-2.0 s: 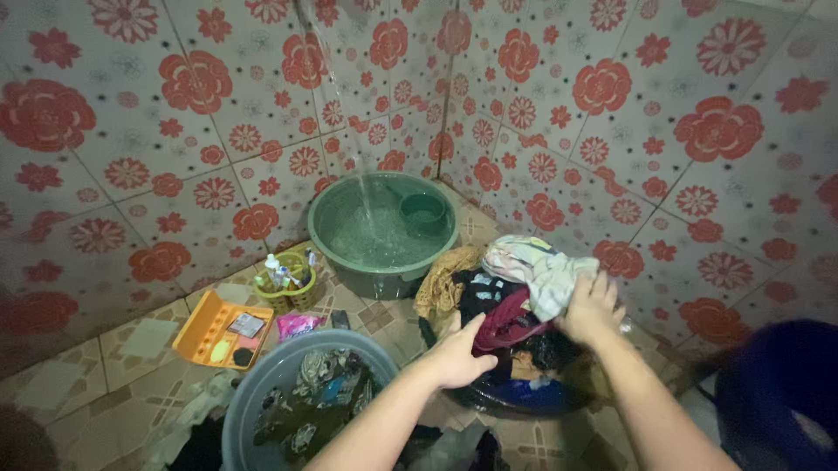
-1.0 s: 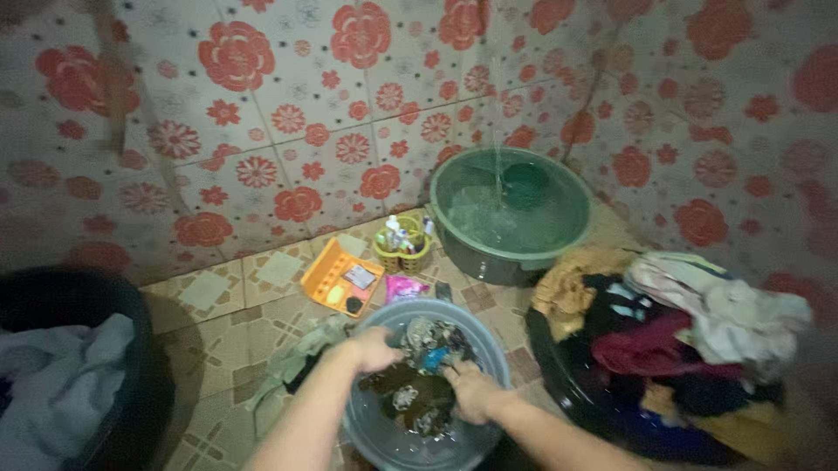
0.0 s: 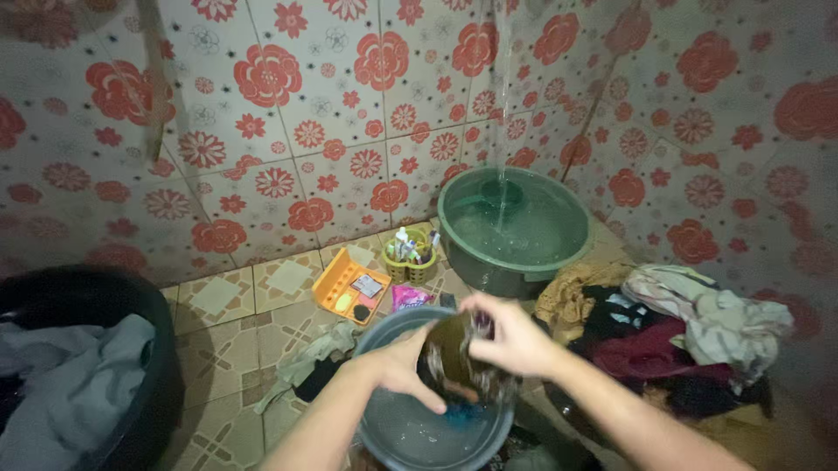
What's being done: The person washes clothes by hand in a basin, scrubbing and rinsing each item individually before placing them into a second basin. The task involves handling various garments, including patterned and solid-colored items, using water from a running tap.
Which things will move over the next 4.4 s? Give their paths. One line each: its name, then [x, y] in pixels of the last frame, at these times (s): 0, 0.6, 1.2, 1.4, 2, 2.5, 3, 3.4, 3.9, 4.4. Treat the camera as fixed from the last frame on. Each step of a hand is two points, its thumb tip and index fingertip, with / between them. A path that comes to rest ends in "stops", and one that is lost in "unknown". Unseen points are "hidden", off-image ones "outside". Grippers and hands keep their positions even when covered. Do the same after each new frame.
olive-brown patterned garment: [458, 360] [462, 314] [491, 326] [484, 321] [491, 321] [471, 362] [464, 361] [487, 324] [507, 312] [480, 366]
left hand: [437, 413]/[441, 320] [464, 268]/[444, 247] [460, 272]/[491, 292] [502, 312]/[502, 302] [547, 310]/[547, 299] [511, 305]/[513, 304] [501, 293]/[475, 281] [437, 255]/[492, 253] [394, 247]/[423, 242] [458, 274]/[474, 283]
right hand: [470, 345]/[462, 318] [499, 298]/[506, 232] [501, 268]/[477, 271] [476, 255]/[469, 254] [554, 215]/[507, 210] [429, 292]/[421, 272] [457, 287]/[475, 210] [498, 428]/[479, 364] [596, 290]/[572, 266] [545, 245]/[514, 257]

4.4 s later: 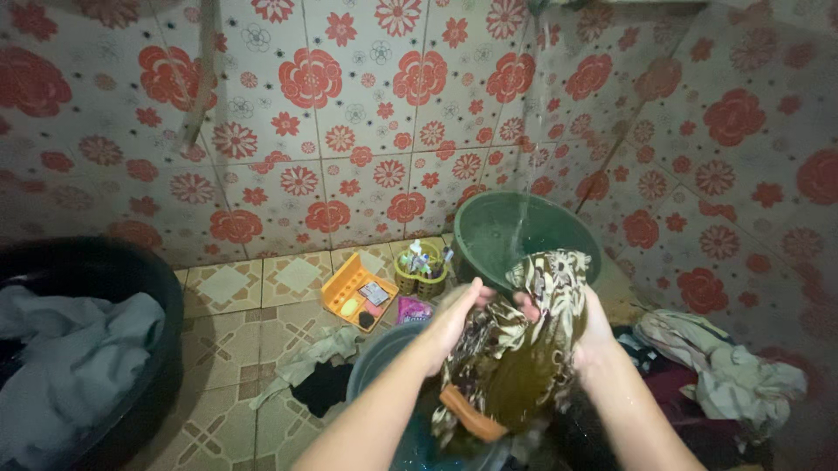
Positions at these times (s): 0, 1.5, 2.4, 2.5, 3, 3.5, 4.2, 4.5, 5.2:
olive-brown patterned garment: [511, 360] [493, 383] [483, 311] [492, 307] [575, 312] [536, 362] [516, 405] [660, 329] [719, 370]
left hand: [475, 285]/[488, 297] [511, 313]/[491, 296] [410, 254]/[404, 259] [422, 254]/[402, 256] [574, 337]/[542, 283] [575, 391]/[588, 385] [540, 447]/[550, 439] [607, 367]/[629, 353] [664, 398]/[685, 369]
right hand: [561, 267]/[532, 276] [459, 285]/[461, 262] [507, 384]/[509, 353] [532, 355]/[536, 333] [559, 254]/[528, 256] [455, 309]/[454, 314] [462, 344]/[469, 322] [721, 265]/[736, 276] [720, 426]/[716, 372]

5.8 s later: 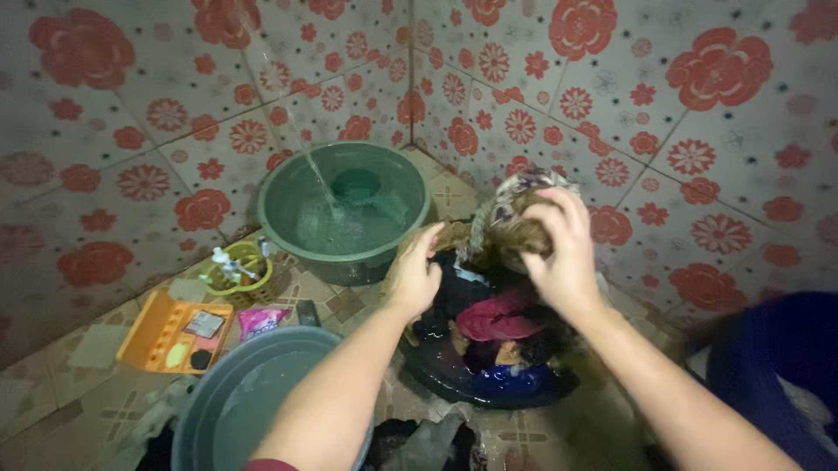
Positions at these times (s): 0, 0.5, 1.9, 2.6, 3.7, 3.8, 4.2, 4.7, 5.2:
olive-brown patterned garment: [513, 222] [398, 305] stops
bright blue cloth: outside outside [270, 356] [299, 358] [436, 287] [444, 282] stops
black and cream cloth bunch: [155, 432] [155, 432] [155, 432] [155, 432] [155, 432] [155, 432] [155, 432] [163, 442] [142, 412]
left hand: [432, 269]/[438, 227] [404, 337]/[406, 300] [241, 367]/[304, 356] [298, 363]/[321, 384] [371, 354]/[335, 304] [348, 359]/[311, 313] [195, 443]/[179, 413] outside/[129, 446] [100, 429]/[117, 416]
right hand: [530, 251]/[533, 223] [432, 345]/[422, 323] [270, 342]/[274, 320] [296, 310]/[266, 322] [390, 258]/[415, 215] [364, 290]/[373, 244] [237, 456]/[211, 406] outside/[247, 433] [246, 441]/[240, 381]

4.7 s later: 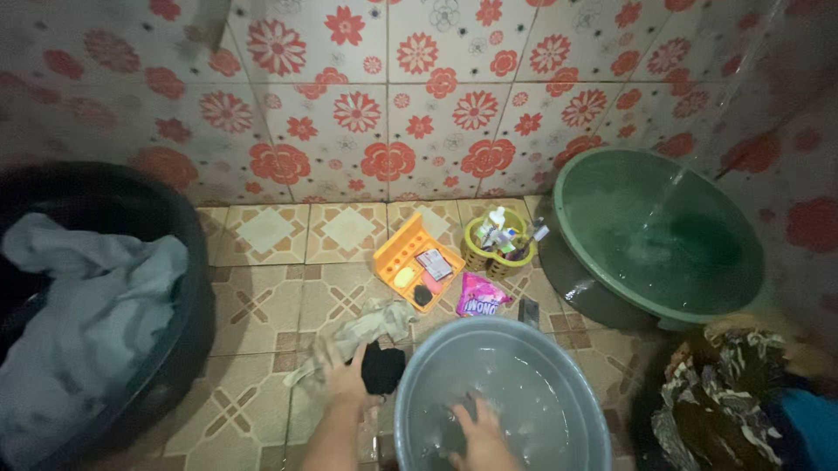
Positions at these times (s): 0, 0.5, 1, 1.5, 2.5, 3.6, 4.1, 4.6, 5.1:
black and cream cloth bunch: [372, 356] [402, 337] [579, 396] [538, 419] [560, 406] outside outside outside outside
left hand: [378, 406]/[359, 347] [394, 341]/[402, 334] [552, 357]/[574, 327] [545, 400]/[530, 378] [562, 420]/[556, 373] outside outside outside outside
right hand: [453, 461]/[448, 403] [483, 433]/[496, 365] [601, 440]/[588, 385] [604, 403]/[606, 395] [567, 415]/[568, 400] [676, 459]/[643, 428] [789, 470]/[714, 435] outside outside

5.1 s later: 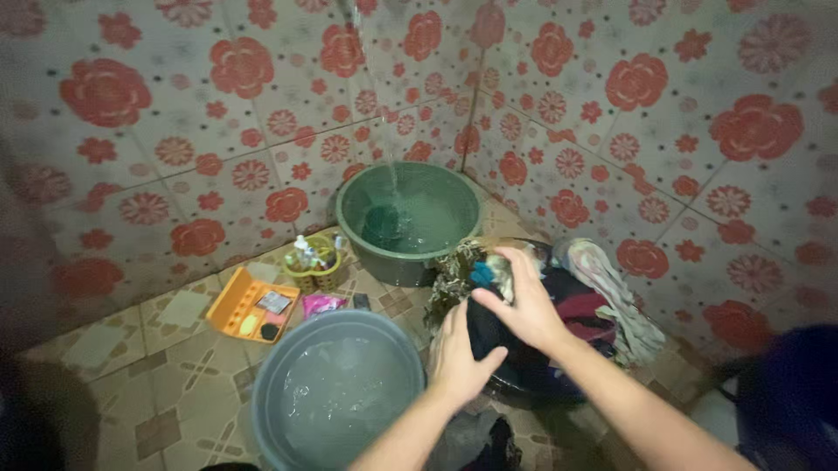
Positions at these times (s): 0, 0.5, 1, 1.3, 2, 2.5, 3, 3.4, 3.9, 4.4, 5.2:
bright blue cloth: [483, 273] [496, 312] [487, 342] [477, 342] [448, 336] [448, 336] [448, 336] [448, 336] [448, 336] [448, 336] hidden
black and cream cloth bunch: [490, 330] [496, 356] [496, 356] [496, 356] hidden hidden hidden hidden hidden hidden hidden
white pastel-print garment: [613, 294] [613, 294] [613, 294] [582, 300] [537, 370] [550, 334] [539, 376] [567, 374] [554, 350] [562, 355] [538, 350]
left hand: [499, 353]/[460, 302] [471, 340]/[475, 308] [472, 368]/[472, 365] [465, 366]/[464, 366] [431, 341]/[422, 341] [531, 319]/[514, 283] [550, 337]/[542, 321] [586, 336]/[578, 325] [577, 276]/[586, 253] [516, 275]/[496, 271] [515, 285]/[514, 290]
right hand: [482, 302]/[495, 261] [524, 363]/[516, 351] [510, 384]/[499, 369] [558, 320]/[550, 268] [466, 369]/[455, 358] [520, 392]/[503, 368] [556, 356]/[576, 349] [578, 338]/[578, 338] [560, 345]/[583, 327] [547, 291]/[563, 277] [528, 306]/[534, 282]

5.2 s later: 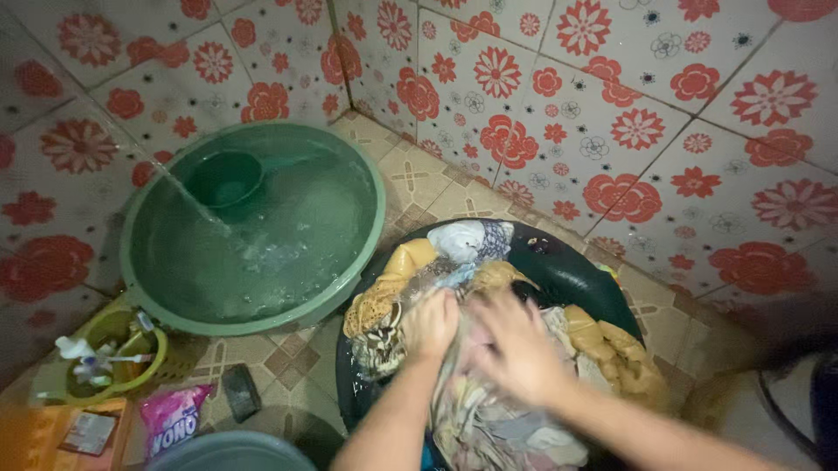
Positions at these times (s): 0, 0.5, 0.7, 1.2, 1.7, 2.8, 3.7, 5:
olive-brown patterned garment: [382, 347] [460, 323] [426, 326] stops
white pastel-print garment: [498, 406] [511, 391] [524, 418] [512, 428] [487, 444] [485, 418] [463, 414] [466, 408]
left hand: [449, 293]/[450, 297] [460, 285]/[446, 286] [509, 364]/[495, 312] [511, 364]/[489, 317] [505, 373]/[488, 368] [512, 261]/[499, 258] [502, 372]/[497, 359] outside
right hand: [469, 350]/[473, 301] [396, 426]/[381, 398] [394, 426]/[380, 403] [531, 360]/[569, 323] [513, 372]/[539, 347] [527, 322]/[533, 316] [496, 348]/[520, 294] outside

